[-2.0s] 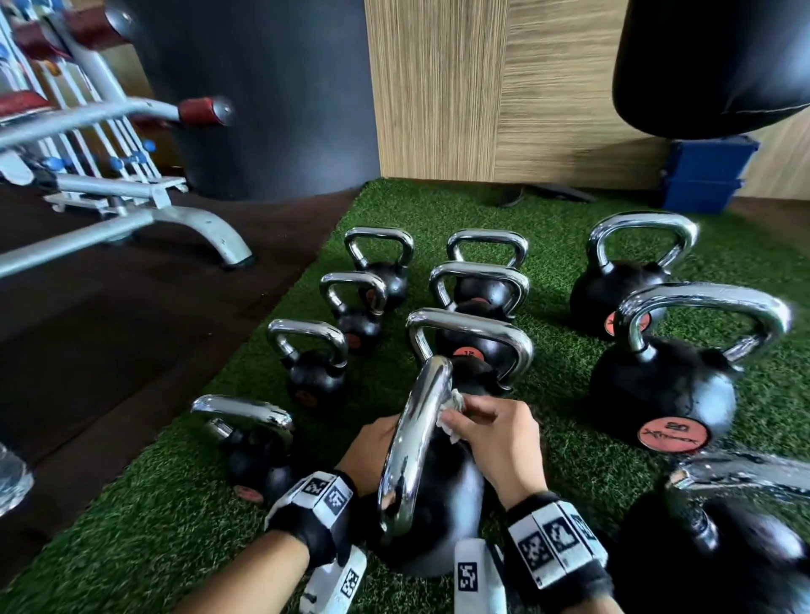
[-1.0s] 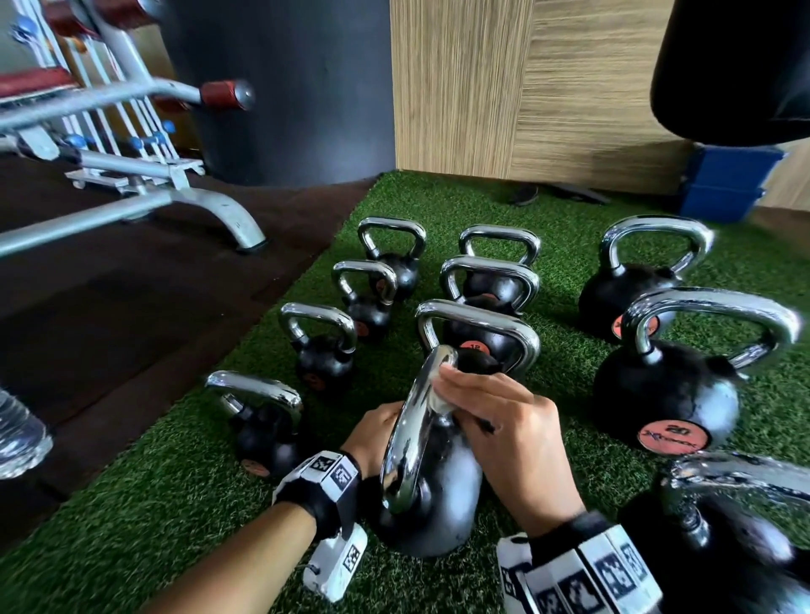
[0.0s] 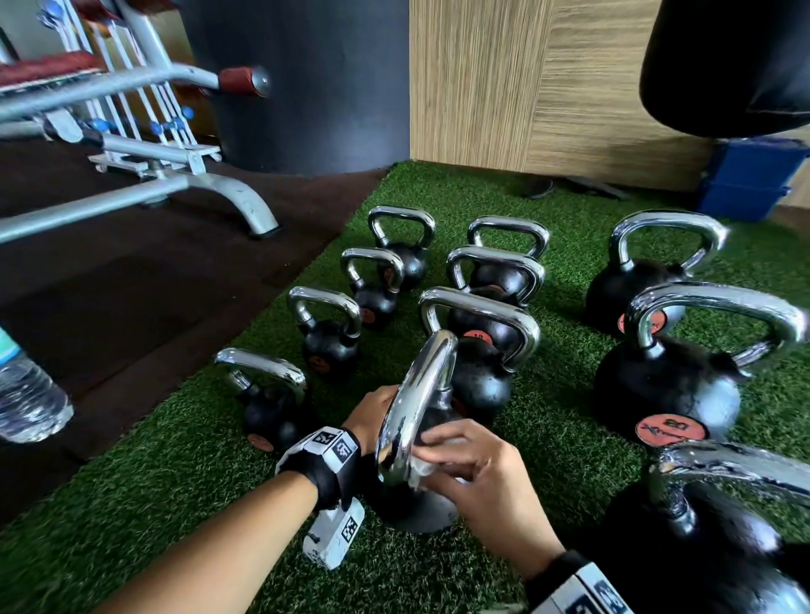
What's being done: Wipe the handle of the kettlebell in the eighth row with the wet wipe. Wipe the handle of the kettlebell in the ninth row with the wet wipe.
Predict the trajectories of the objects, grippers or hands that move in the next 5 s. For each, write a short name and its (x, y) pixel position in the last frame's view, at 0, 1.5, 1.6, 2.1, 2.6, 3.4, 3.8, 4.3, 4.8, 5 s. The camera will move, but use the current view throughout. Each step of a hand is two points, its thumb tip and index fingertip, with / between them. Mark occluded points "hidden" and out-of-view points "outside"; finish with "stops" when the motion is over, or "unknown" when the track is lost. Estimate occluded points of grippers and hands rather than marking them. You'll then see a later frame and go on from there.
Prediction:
white wet wipe: (421, 468) (442, 392) (442, 397) (451, 366) hidden hidden (485, 416) (568, 420) outside outside
black kettlebell with chrome handle: (711, 532) (711, 532) (711, 532) (711, 532) (711, 532) (711, 532) (711, 532) (711, 532) (711, 532) (728, 560)
left hand: (398, 397)/(404, 398) (397, 397)/(404, 397) (398, 397)/(406, 398) (400, 402)/(408, 404) (400, 398)/(405, 405) (384, 435)/(436, 354) (360, 406)/(451, 356) (459, 446)/(519, 346) (705, 556)/(615, 438) (729, 564)/(663, 503)
right hand: (415, 475)/(413, 451) (417, 411)/(419, 385) (413, 417)/(424, 388) (440, 368)/(451, 365) (435, 367)/(447, 384) (468, 369)/(458, 349) (476, 419)/(490, 418) (549, 415)/(558, 402) outside outside

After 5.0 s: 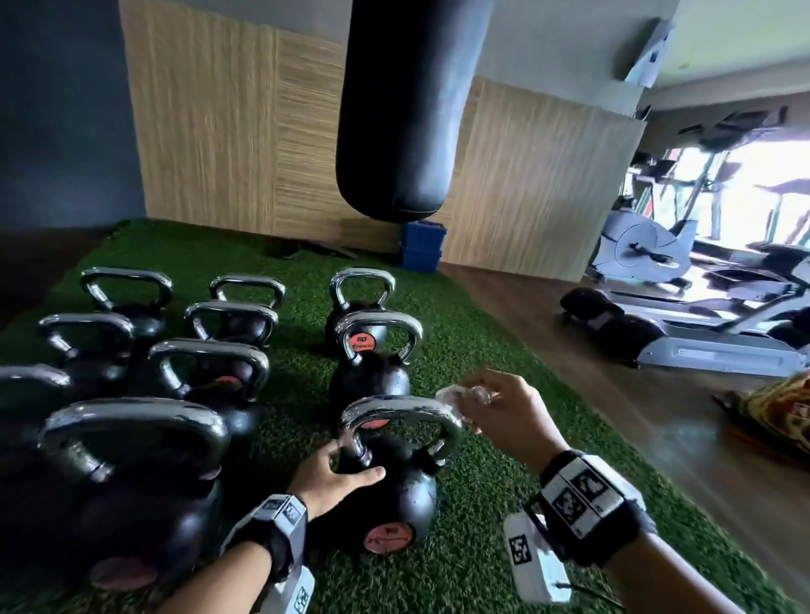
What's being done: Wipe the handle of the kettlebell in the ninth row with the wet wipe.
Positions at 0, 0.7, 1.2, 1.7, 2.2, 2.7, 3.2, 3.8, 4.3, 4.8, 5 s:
white wet wipe: (461, 400) (423, 396) (428, 405) (455, 420) (450, 456) (438, 458) (399, 404) (380, 410) (341, 425) (337, 444) (356, 430)
black kettlebell with chrome handle: (390, 476) (395, 471) (395, 471) (395, 472) (397, 469) (412, 454) (412, 454) (397, 471) (394, 469) (393, 470) (399, 468)
left hand: (384, 475)/(360, 460) (380, 458)/(377, 442) (379, 457)/(378, 437) (377, 456)/(376, 436) (382, 450)/(378, 448) (406, 425)/(413, 434) (392, 396)/(395, 378) (380, 398)/(387, 386) (330, 431)/(329, 410) (355, 454)/(336, 437) (360, 429)/(341, 419)
right hand: (451, 396)/(455, 389) (420, 401)/(413, 383) (431, 405)/(421, 405) (459, 422)/(458, 409) (448, 457)/(447, 452) (442, 461)/(444, 449) (440, 417)/(446, 390) (416, 457)/(416, 445) (417, 457)/(416, 444) (416, 469)/(421, 454) (436, 499)/(442, 479)

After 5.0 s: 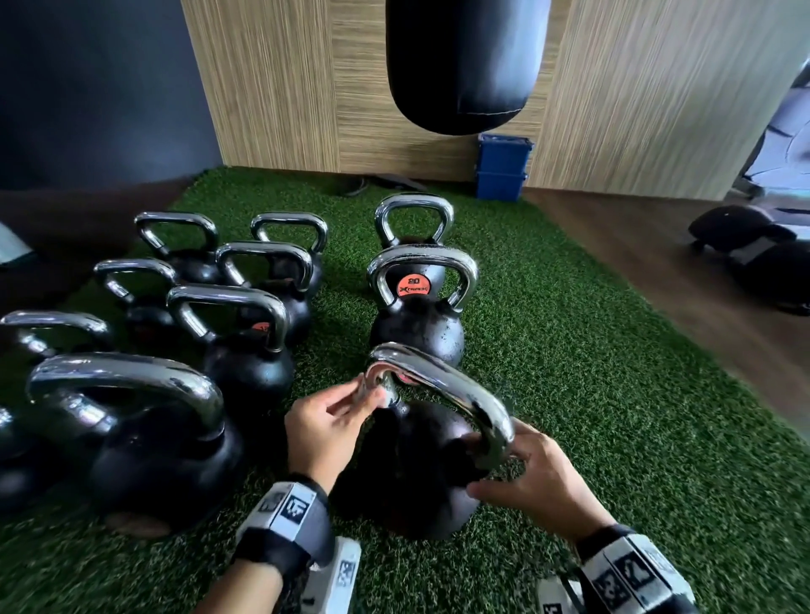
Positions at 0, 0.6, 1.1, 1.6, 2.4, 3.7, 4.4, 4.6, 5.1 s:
white wet wipe: (378, 394) (408, 373) (410, 343) (423, 379) (429, 485) (456, 365) (477, 393) (458, 384) (449, 375)
left hand: (382, 394)/(361, 379) (406, 374)/(401, 358) (410, 338)/(406, 325) (423, 378)/(418, 366) (428, 482)/(422, 460) (397, 412)/(413, 347) (427, 491)/(433, 405) (416, 491)/(429, 410) (416, 490)/(419, 403)
right hand: (471, 493)/(485, 465) (423, 412)/(425, 392) (424, 415)/(425, 396) (429, 417)/(428, 393) (429, 419)/(427, 401) (458, 372)/(460, 358) (483, 396)/(486, 386) (459, 385)/(464, 375) (449, 370)/(447, 371)

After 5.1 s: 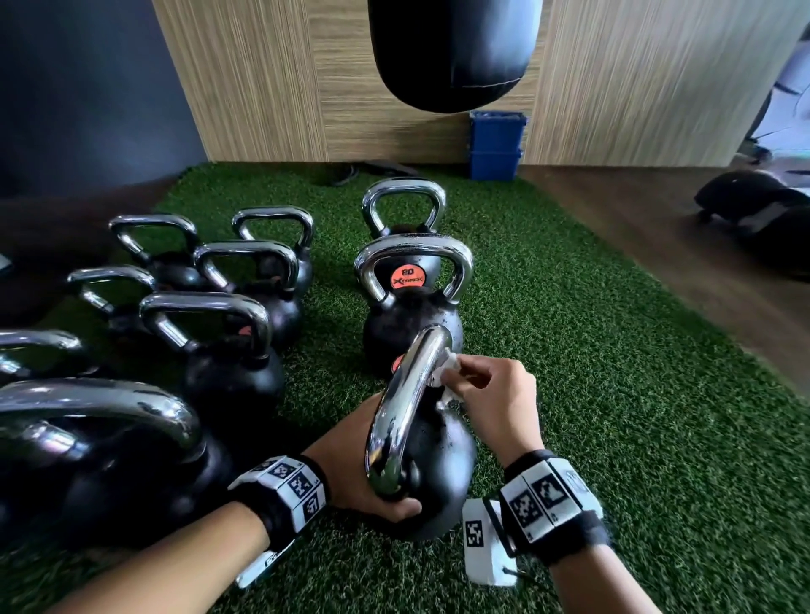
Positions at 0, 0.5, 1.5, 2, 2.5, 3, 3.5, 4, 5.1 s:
white wet wipe: (445, 376) (439, 353) (399, 491) (414, 470) (411, 463) (412, 430) (425, 380) (442, 361) (460, 387)
left hand: (415, 505)/(413, 409) (418, 505)/(418, 410) (401, 500)/(414, 427) (419, 502)/(431, 439) (419, 500)/(423, 434) (422, 494)/(439, 419) (420, 499)/(424, 404) (420, 504)/(421, 401) (380, 436)/(428, 342)
right hand: (445, 370)/(444, 372) (451, 347)/(440, 332) (395, 503)/(406, 484) (407, 457)/(396, 452) (408, 451)/(400, 456) (399, 429)/(383, 416) (415, 395)/(431, 384) (437, 368)/(442, 369) (454, 365)/(436, 340)

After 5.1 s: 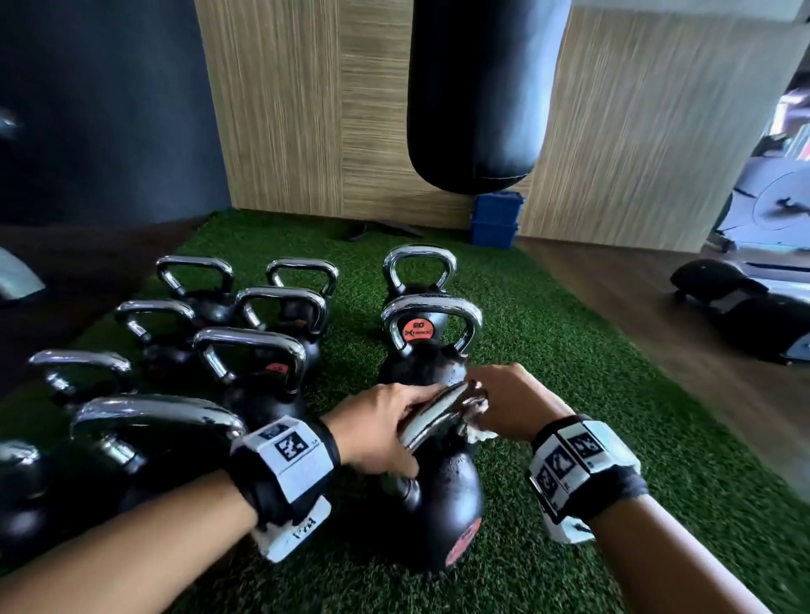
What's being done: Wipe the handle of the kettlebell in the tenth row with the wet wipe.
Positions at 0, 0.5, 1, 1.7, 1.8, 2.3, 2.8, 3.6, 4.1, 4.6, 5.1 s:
white wet wipe: (476, 428) (514, 440) (507, 313) (462, 282) (454, 284) (445, 290) (444, 292) (482, 311) (483, 339) (496, 298) (451, 261)
black kettlebell with chrome handle: (433, 481) (435, 479) (453, 419) hidden hidden hidden hidden hidden hidden hidden hidden
black kettlebell with chrome handle: (425, 352) (425, 352) (425, 352) (433, 365) (431, 365) (429, 364) (429, 364) (434, 360) (436, 358) (449, 323) (449, 323)
left hand: (413, 464)/(455, 386) (429, 452)/(448, 396) (432, 372)/(436, 325) (441, 401)/(444, 335) (440, 402)/(441, 337) (442, 399)/(435, 341) (442, 398)/(435, 340) (444, 403)/(445, 334) (440, 401)/(445, 333) (454, 305)/(453, 314) (451, 250)/(453, 247)
right hand: (472, 408)/(457, 386) (512, 436)/(495, 419) (514, 314)/(500, 310) (463, 286)/(462, 270) (457, 286)/(452, 272) (457, 288)/(438, 284) (457, 299)/(445, 297) (484, 309)/(477, 312) (476, 344)/(474, 330) (504, 300)/(500, 285) (455, 263)/(469, 250)

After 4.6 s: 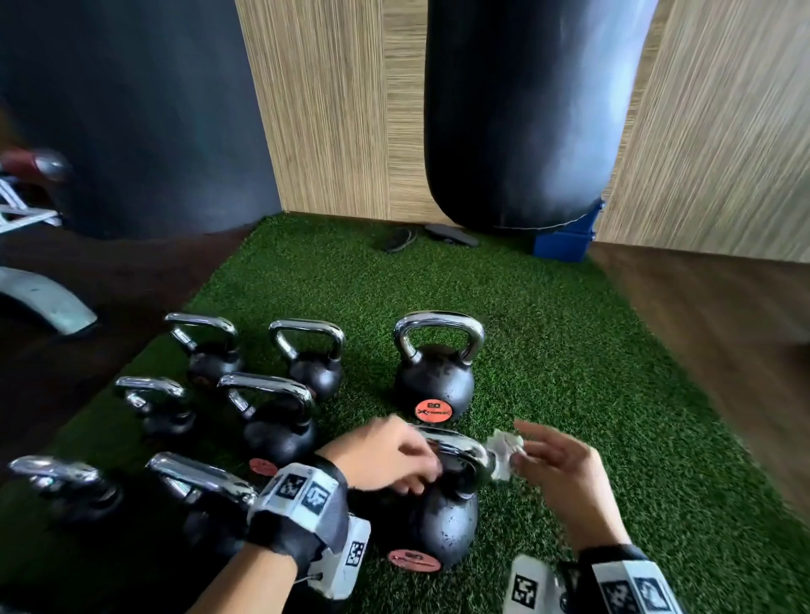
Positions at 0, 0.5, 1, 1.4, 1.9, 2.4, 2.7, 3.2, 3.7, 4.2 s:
white wet wipe: (504, 453) (434, 413) (436, 433) (384, 424) (358, 453) (371, 482) (386, 455) (402, 428) (417, 402) (413, 420)
black kettlebell with chrome handle: (428, 501) (428, 501) (424, 495) (424, 495) (420, 497) (423, 495) (427, 491) (416, 485) stops
left hand: (440, 464)/(439, 473) (430, 405)/(440, 388) (434, 436)/(446, 421) (373, 430)/(383, 413) (353, 448)/(358, 434) (379, 469)/(373, 470) (394, 443)/(379, 453) (412, 430)/(399, 443) (422, 401)/(418, 391) (412, 419)/(411, 412)
right hand: (515, 460)/(513, 431) (441, 412)/(463, 395) (440, 498)/(464, 480) (436, 495)/(467, 484) (441, 494)/(463, 483) (451, 499)/(468, 484) (480, 533)/(474, 518) (413, 481)/(446, 443) (411, 483)/(445, 449) (410, 483)/(445, 450)

